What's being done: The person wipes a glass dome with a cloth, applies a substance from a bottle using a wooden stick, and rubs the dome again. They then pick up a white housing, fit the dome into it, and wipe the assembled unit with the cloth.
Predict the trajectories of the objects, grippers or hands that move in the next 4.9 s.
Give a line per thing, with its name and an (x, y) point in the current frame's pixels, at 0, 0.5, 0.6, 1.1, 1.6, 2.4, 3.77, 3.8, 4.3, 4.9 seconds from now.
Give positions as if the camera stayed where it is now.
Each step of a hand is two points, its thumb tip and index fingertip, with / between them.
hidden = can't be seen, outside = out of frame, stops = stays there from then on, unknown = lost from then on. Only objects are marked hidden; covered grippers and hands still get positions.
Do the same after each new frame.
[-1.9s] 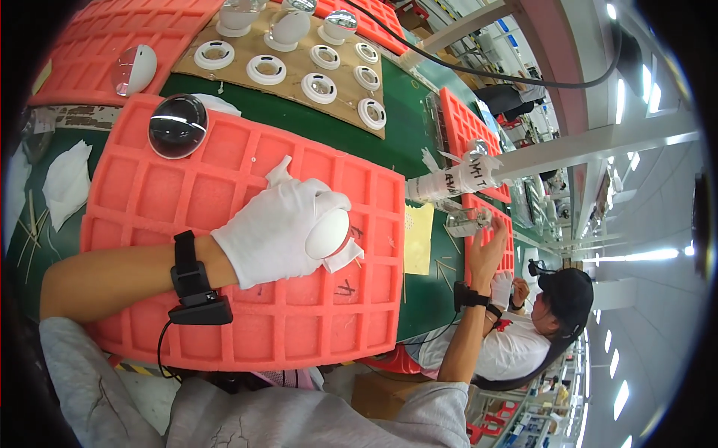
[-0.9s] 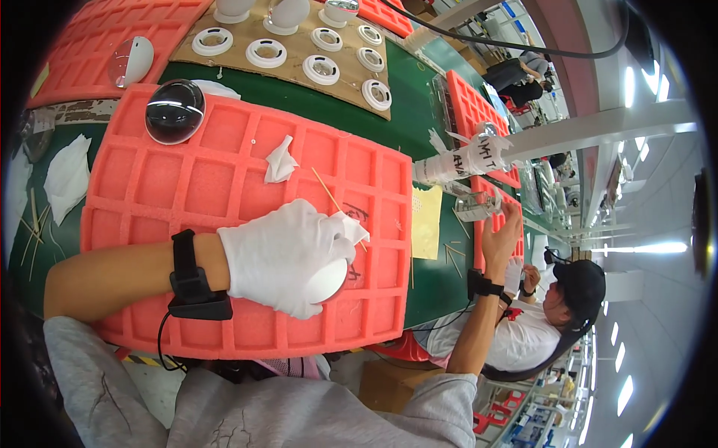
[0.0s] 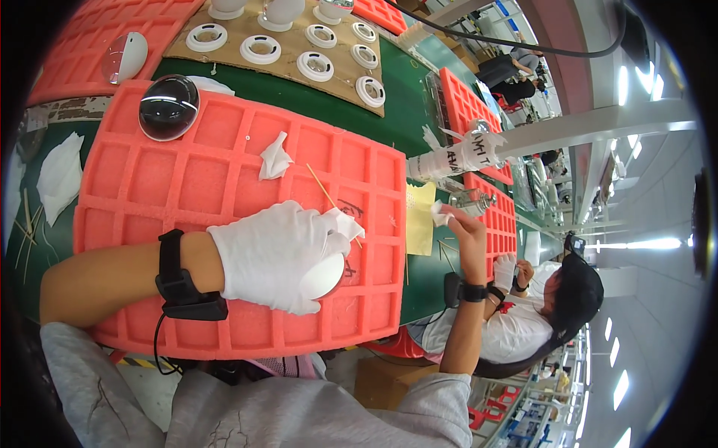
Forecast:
white housing with clear dome: (322, 276) (321, 276) (322, 276) (321, 275) (327, 274) (332, 269) (321, 249) (334, 242) (424, 156) (435, 154)
white wiping cloth: (441, 214) (442, 216) (436, 218) (402, 240) (336, 295) (386, 254) hidden hidden hidden hidden
left hand: (311, 296)/(330, 246) (310, 299)/(329, 249) (309, 299)/(328, 249) (305, 305)/(333, 253) (318, 288)/(333, 263) (332, 300)/(361, 232) (342, 249)/(369, 215) (345, 239)/(373, 197) (459, 87)/(451, 29) (450, 111)/(439, 58)
right hand: (454, 215)/(454, 206) (445, 219)/(438, 210) (446, 219)/(437, 211) (421, 239)/(404, 234) (286, 355)/(325, 300) (360, 321)/(375, 251) (352, 151)/(308, 153) (347, 140)/(303, 147) (501, 181)/(539, 138) (464, 147)/(480, 115)

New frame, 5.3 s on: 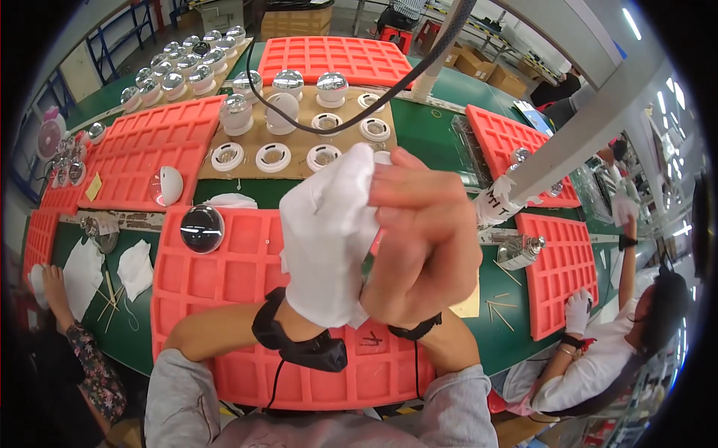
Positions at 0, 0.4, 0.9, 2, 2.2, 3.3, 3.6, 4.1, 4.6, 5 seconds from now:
white housing with clear dome: (368, 241) (386, 228) (373, 202) (374, 209) (379, 232) (398, 210) (401, 206) (395, 223) (385, 228) (377, 224)
white wiping cloth: hidden hidden hidden (450, 246) hidden hidden hidden (435, 233) (419, 218) (420, 216)
left hand: (398, 202)/(389, 148) (389, 192)/(380, 147) (400, 182)/(382, 148) (398, 186)/(388, 149) (385, 242)/(380, 166) (398, 223)/(411, 195) (381, 194)/(384, 173) (377, 193)/(382, 180) (382, 195)/(395, 184) (379, 185)/(394, 176)
right hand: (385, 255)/(386, 199) (372, 239)/(384, 194) (357, 224)/(407, 161) (435, 260)/(480, 104) (482, 192)/(413, 111) (437, 159)/(402, 110) (403, 210)/(434, 127) (416, 211)/(451, 143) (468, 163)/(393, 125) (464, 176)/(397, 119)

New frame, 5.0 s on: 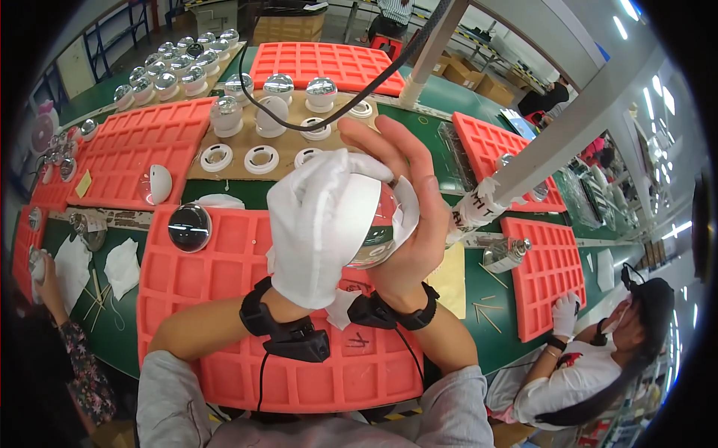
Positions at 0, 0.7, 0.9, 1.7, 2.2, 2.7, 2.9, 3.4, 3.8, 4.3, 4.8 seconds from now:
white housing with clear dome: (361, 220) (376, 218) (370, 219) (351, 223) (344, 225) (350, 222) (355, 220) (368, 215) (377, 215) (367, 219) (365, 227)
white wiping cloth: (404, 213) (382, 216) (384, 214) (392, 205) (365, 210) (389, 201) (380, 213) (370, 231) (382, 257) (391, 244) (393, 237)
left hand: (363, 181)/(378, 174) (372, 216)/(383, 202) (378, 218)/(394, 207) (369, 203)/(376, 189) (336, 164)/(348, 163) (364, 180)/(369, 166) (353, 187)/(360, 167) (359, 193)/(368, 176) (364, 199)/(374, 180) (352, 203)/(363, 186) (349, 201)/(365, 187)
right hand: (447, 173)/(382, 119) (426, 184)/(377, 132) (447, 166)/(377, 136) (440, 171)/(390, 127) (426, 135)/(396, 118) (433, 151)/(363, 145) (424, 153)/(344, 150) (409, 157)/(346, 157) (407, 161)/(365, 154) (409, 161)/(360, 151) (391, 163)/(366, 153)

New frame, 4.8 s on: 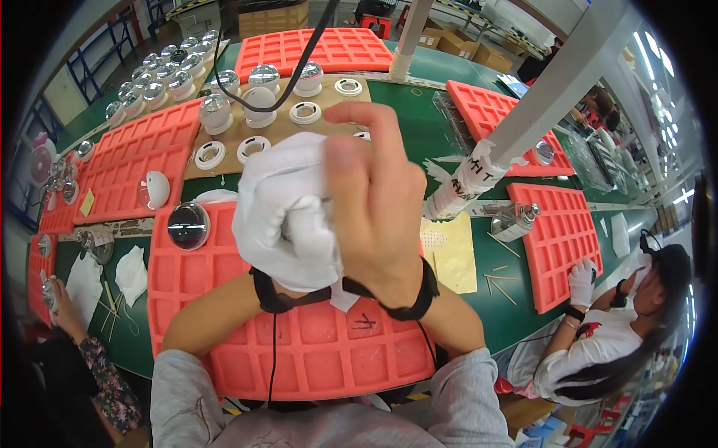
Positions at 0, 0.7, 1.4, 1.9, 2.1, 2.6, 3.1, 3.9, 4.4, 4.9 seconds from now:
white housing with clear dome: (338, 200) (329, 213) (324, 212) (331, 205) (337, 200) (401, 183) (404, 180) (379, 233) (337, 204) (312, 188)
white wiping cloth: (375, 208) (377, 198) (380, 224) (382, 237) (386, 239) (456, 230) (461, 226) (461, 197) (460, 183) (339, 187)
left hand: (317, 175)/(335, 159) (255, 182)/(308, 165) (259, 153)/(319, 152) (269, 149)/(323, 147) (282, 152)/(325, 140) (379, 217)/(407, 111) (416, 205)/(418, 113) (259, 256)/(200, 160) (307, 172)/(271, 103) (443, 247)/(464, 218)
right hand: (355, 128)/(338, 124) (404, 104)/(362, 127) (375, 126)/(342, 150) (375, 161)/(347, 147) (385, 171)/(371, 137) (457, 167)/(445, 122) (480, 149)/(428, 112) (361, 75)/(316, 77) (332, 28)/(301, 31) (321, 173)/(313, 154)

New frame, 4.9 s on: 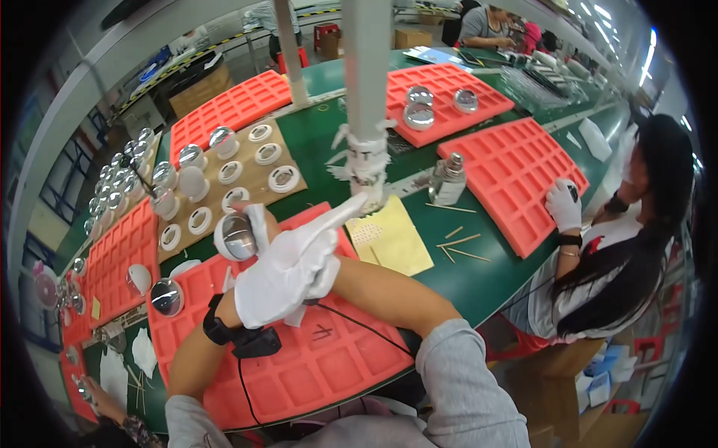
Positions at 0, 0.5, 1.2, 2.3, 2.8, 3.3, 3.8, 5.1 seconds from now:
white housing with clear dome: (237, 235) (220, 229) (235, 239) (265, 220) (260, 226) (248, 196) (241, 210) (261, 203)
white wiping cloth: (258, 226) (235, 214) (251, 227) (290, 212) (285, 217) (292, 199) (295, 223) (310, 225)
left hand: (324, 242)/(344, 207) (421, 175)/(447, 160) (428, 182)/(442, 165) (467, 161)/(456, 151) (465, 163)/(450, 151) (219, 256)/(165, 203) (266, 248)/(228, 208) (272, 246)/(236, 163)
right hand: (236, 221)/(229, 208) (236, 208)/(235, 197) (250, 211)/(245, 202) (262, 190)/(245, 202) (252, 199)/(239, 206) (244, 163)/(232, 163) (262, 167)/(236, 154) (293, 164)/(251, 146)

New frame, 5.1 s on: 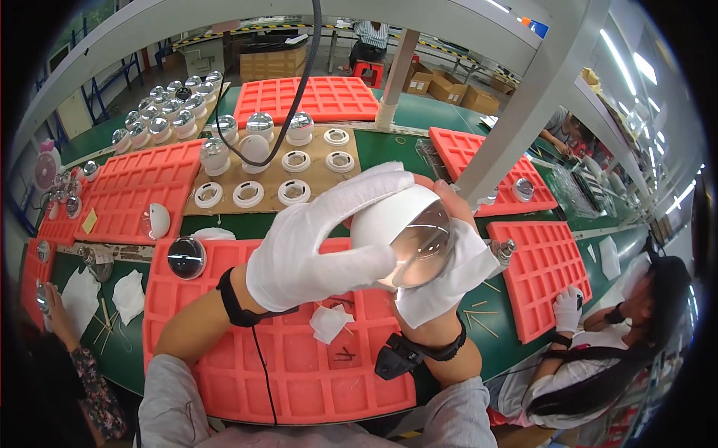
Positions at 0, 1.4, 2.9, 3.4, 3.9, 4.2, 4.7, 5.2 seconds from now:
white housing with clear dome: (403, 236) (415, 238) (384, 267) (387, 263) (388, 264) (388, 267) (389, 264) (391, 259)
white wiping cloth: (451, 278) (454, 285) (426, 321) (428, 323) (429, 325) (428, 330) (431, 322) (423, 325)
left hand: (381, 273)/(392, 186) (394, 288)/(403, 263) (378, 320)/(419, 245) (387, 310)/(411, 254) (370, 318)/(414, 263) (375, 310)/(410, 283) (371, 313)/(415, 268) (374, 314)/(420, 263)
right hand: (459, 222)/(416, 180) (472, 210)/(419, 183) (455, 216)/(396, 199) (463, 218)/(404, 196) (472, 226)/(408, 207) (468, 227)/(406, 206) (470, 220)/(414, 201) (473, 223)/(415, 198)

